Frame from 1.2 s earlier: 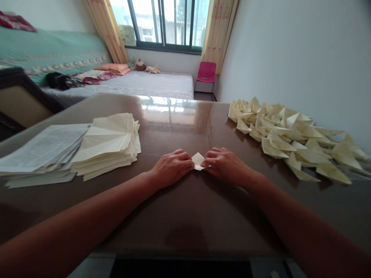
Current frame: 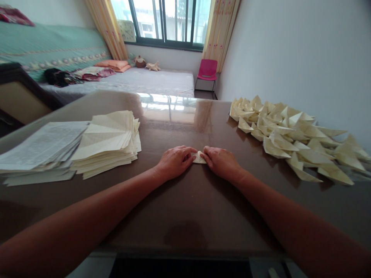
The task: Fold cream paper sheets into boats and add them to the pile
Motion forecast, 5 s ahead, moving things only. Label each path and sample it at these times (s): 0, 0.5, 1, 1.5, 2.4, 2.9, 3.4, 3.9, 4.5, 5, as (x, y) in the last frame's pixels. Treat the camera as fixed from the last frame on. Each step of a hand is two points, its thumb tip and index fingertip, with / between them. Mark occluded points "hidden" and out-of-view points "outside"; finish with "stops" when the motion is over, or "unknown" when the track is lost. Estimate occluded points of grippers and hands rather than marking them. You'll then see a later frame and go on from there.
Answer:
left hand: (195, 156)/(197, 152) (195, 163)/(202, 160) (193, 166)/(203, 158) (190, 167)/(196, 161) (189, 164)/(193, 162) (191, 164)/(190, 161) (188, 155)/(191, 146) (193, 160)/(194, 155) (194, 164)/(193, 160) (197, 165)/(193, 164)
right hand: (202, 154)/(207, 157) (202, 155)/(204, 154) (207, 160)/(199, 154) (216, 170)/(207, 164) (208, 163)/(207, 162) (206, 166)/(204, 165) (206, 155)/(208, 159) (203, 160)/(201, 160) (198, 168)/(193, 152) (200, 168)/(191, 156)

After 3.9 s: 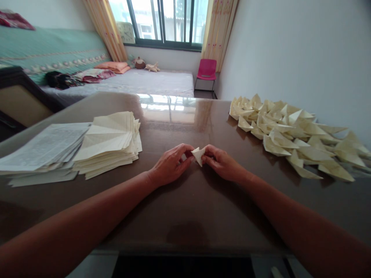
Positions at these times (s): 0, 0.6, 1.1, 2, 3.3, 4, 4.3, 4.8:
cream folded paper boat: (198, 155) (196, 157) (195, 159) (200, 156) (196, 162) stops
left hand: (193, 159)/(194, 153) (194, 163)/(194, 159) (197, 164)/(193, 163) (198, 165)/(201, 154) (193, 163)/(193, 160) (191, 170)/(195, 168) (190, 172)/(195, 168) (190, 175)/(197, 168)
right hand: (203, 159)/(202, 159) (199, 167)/(194, 151) (200, 166)/(191, 155) (204, 160)/(196, 152) (205, 162)/(200, 164) (201, 166)/(197, 165) (204, 163)/(194, 160) (203, 165)/(190, 157)

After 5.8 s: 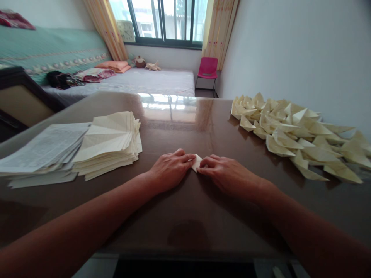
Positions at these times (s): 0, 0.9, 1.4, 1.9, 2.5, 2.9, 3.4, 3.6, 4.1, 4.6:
cream folded paper boat: (197, 163) (197, 162) (195, 165) (197, 163) (197, 164) (198, 162) (198, 157) (197, 150) (198, 146) (196, 150)
left hand: (189, 168)/(197, 163) (198, 169)/(201, 152) (195, 163)/(196, 159) (193, 161)/(199, 157) (195, 163)/(196, 161) (195, 163)/(195, 161) (188, 152)/(189, 152) (184, 144)/(183, 146) (184, 142)/(184, 143) (194, 158)/(187, 158)
right hand: (208, 176)/(197, 173) (199, 168)/(196, 154) (199, 165)/(202, 170) (200, 163)/(199, 160) (202, 163)/(200, 166) (204, 163)/(202, 167) (207, 152)/(205, 156) (209, 147)/(209, 148) (212, 143)/(213, 145) (210, 148)/(207, 147)

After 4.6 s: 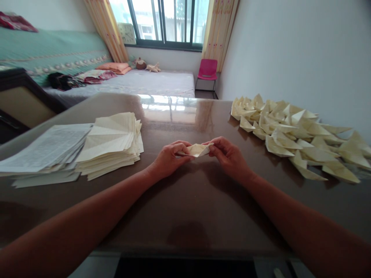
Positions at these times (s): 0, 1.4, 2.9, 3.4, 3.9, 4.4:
cream folded paper boat: (197, 150) (199, 152) (196, 159) (200, 158) (199, 157) (202, 139)
left hand: (195, 158)/(188, 158) (197, 157)/(189, 156) (195, 166)/(195, 166) (194, 165)/(194, 166) (196, 161)/(192, 162) (189, 152)/(191, 146)
right hand: (211, 148)/(208, 147) (204, 155)/(203, 155) (202, 162)/(200, 159) (205, 156)/(204, 156) (203, 162)/(201, 159) (211, 144)/(208, 143)

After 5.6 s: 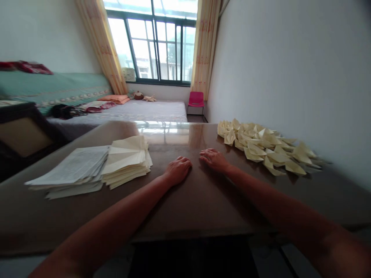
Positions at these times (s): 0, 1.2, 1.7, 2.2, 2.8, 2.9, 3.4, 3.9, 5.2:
cream paper sheet: (125, 153) hidden (192, 156) stops
right hand: (203, 157)/(201, 154) (203, 162)/(199, 159) (201, 166)/(194, 158) (200, 158)/(205, 164) (200, 154)/(200, 146) (200, 154)/(197, 151) (200, 153)/(197, 154) (199, 153)/(197, 153) (198, 161)/(194, 161)

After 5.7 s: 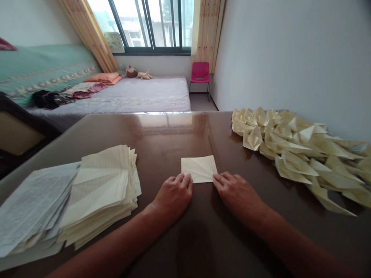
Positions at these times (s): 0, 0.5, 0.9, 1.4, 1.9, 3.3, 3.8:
cream paper sheet: (199, 169) (197, 168) (202, 169) (206, 182) (204, 175) stops
left hand: (187, 188)/(192, 181) (186, 182)/(191, 178) (190, 180)/(195, 174) (198, 192)/(202, 189) (196, 191)/(194, 192) (201, 194)/(205, 187) (201, 194)/(206, 186)
right hand: (220, 188)/(214, 185) (214, 181)/(210, 175) (211, 181)/(209, 180) (218, 191)/(211, 193) (210, 170)/(212, 174) (210, 169)/(216, 174) (212, 170)/(209, 160)

